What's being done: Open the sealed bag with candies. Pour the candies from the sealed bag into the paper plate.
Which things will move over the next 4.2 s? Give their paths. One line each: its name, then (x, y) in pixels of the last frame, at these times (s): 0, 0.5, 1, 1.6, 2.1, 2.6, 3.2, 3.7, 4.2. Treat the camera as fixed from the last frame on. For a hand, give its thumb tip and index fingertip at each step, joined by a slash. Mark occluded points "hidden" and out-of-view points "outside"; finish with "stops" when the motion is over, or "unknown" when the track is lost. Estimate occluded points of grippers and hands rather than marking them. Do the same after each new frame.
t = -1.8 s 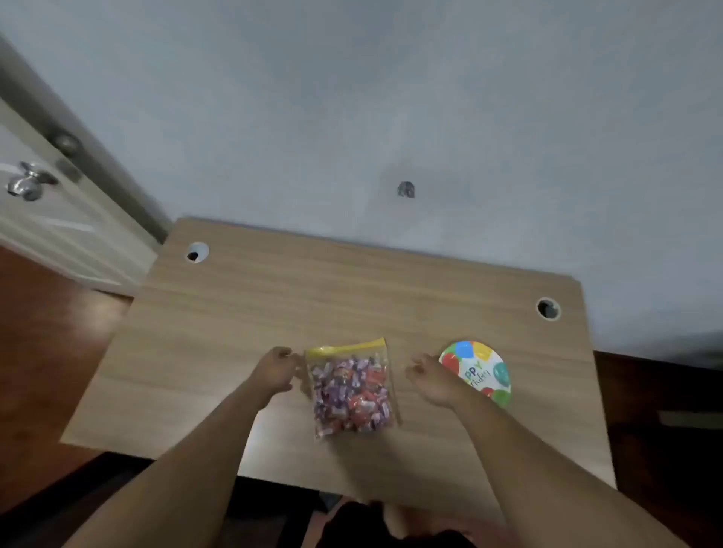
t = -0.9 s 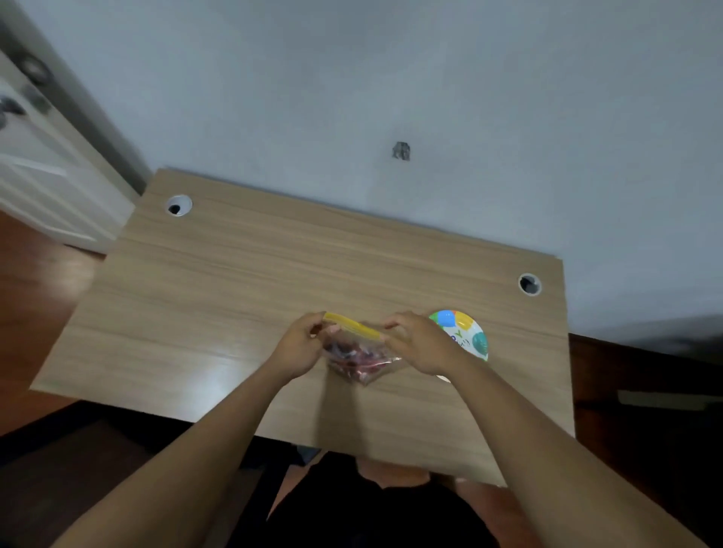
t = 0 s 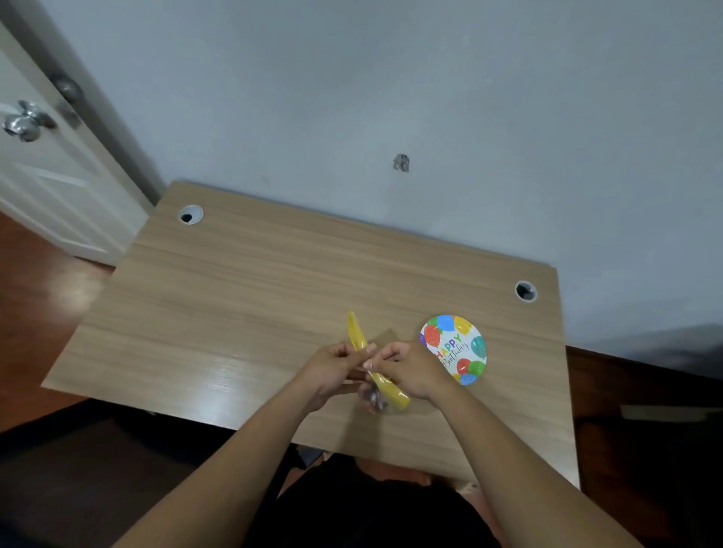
clear zip bag of candies with yellow seal: (375, 371) (376, 360) (373, 345) (384, 349) (409, 361) (454, 350) (474, 374) (467, 392) (466, 398)
left hand: (375, 347)/(365, 358) (364, 350)/(368, 361) (342, 346)/(349, 355) (342, 363)/(344, 375) (386, 377)/(396, 321) (436, 347)/(450, 341) (465, 356)/(468, 355) (464, 363)/(457, 364) (464, 370)/(461, 368)
right hand: (365, 365)/(375, 368) (378, 349)/(384, 354) (409, 333)/(411, 337) (428, 335)/(425, 334) (432, 330)/(437, 330) (521, 313)/(482, 328) (493, 351)/(488, 354) (485, 367)/(480, 373) (482, 380)/(477, 378)

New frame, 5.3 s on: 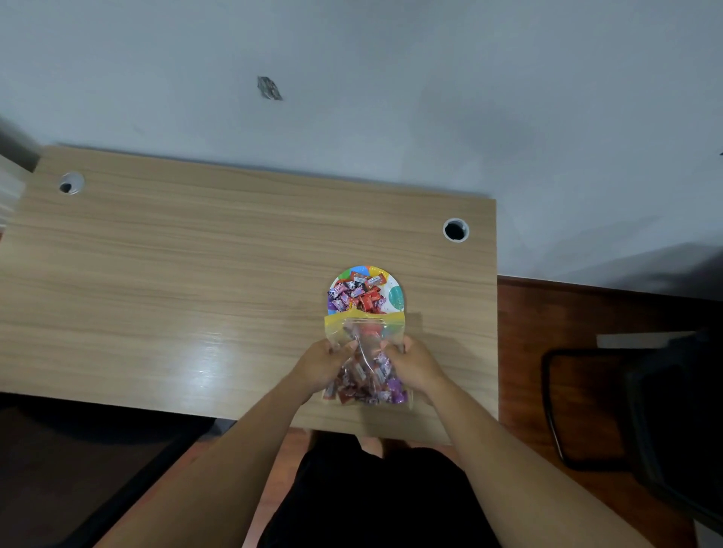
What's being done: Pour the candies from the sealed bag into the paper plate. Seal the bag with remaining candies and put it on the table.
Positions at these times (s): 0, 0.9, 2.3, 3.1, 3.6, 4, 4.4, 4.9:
clear zip bag of candies with yellow seal: (366, 359) (366, 359) (361, 356) (364, 351) (327, 301) (293, 283) (275, 292) (245, 283)
left hand: (357, 342)/(355, 355) (351, 336)/(351, 343) (342, 335)/(342, 357) (344, 335)/(347, 335) (264, 285)/(285, 288) (224, 282)/(220, 279) (220, 288)/(208, 293) (191, 280)/(183, 277)
right hand: (384, 343)/(381, 344) (386, 341)/(387, 344) (374, 352)/(385, 358) (386, 319)/(383, 328) (357, 290)/(347, 296) (314, 282)/(316, 283) (268, 309)/(277, 282) (193, 278)/(204, 275)

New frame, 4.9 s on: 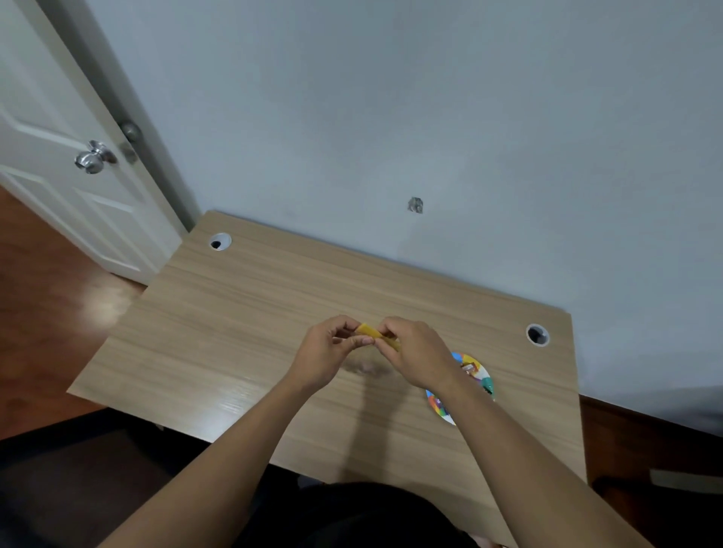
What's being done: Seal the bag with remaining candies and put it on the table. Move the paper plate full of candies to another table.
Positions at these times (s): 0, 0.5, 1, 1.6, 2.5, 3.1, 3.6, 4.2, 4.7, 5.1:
clear zip bag of candies with yellow seal: (371, 350) (357, 352) (352, 342) (349, 356) (345, 365) (349, 354) stops
colorful birthday paper plate: (460, 389) (460, 389) (460, 389) (460, 389) (460, 389) (460, 389) (460, 389) (473, 388) (524, 406) (617, 513)
left hand: (368, 341)/(366, 338) (342, 331)/(341, 334) (321, 317)/(315, 322) (311, 330)/(307, 334) (316, 339)/(316, 332) (415, 358)/(414, 356) (427, 372)/(429, 380) (445, 375)/(446, 381) (493, 376)/(490, 384) (577, 462)/(569, 470)
right hand: (375, 341)/(380, 339) (353, 338)/(361, 338) (373, 340)/(381, 342) (384, 369)/(394, 367) (431, 390)/(429, 385) (509, 402)/(505, 401) (496, 406)/(489, 410) (510, 408)/(506, 406) (571, 440)/(563, 438) outside

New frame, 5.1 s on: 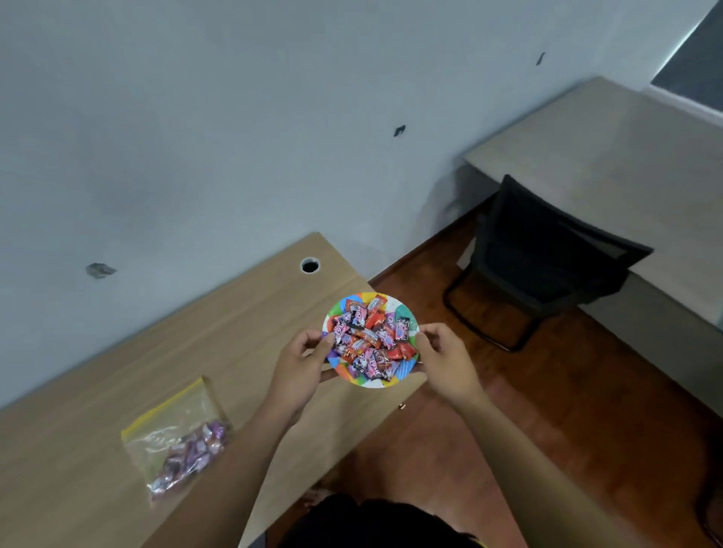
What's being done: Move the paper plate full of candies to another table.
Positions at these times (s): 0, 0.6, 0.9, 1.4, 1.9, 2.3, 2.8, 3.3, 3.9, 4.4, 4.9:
colorful birthday paper plate: (371, 340) (594, 430) (706, 459) outside outside outside outside outside outside outside outside
left hand: (331, 338)/(333, 347) (542, 406)/(541, 416) (647, 423)/(643, 432) outside outside outside outside outside outside outside outside
right hand: (416, 333)/(413, 336) (665, 446)/(652, 447) outside outside outside outside outside outside outside outside outside

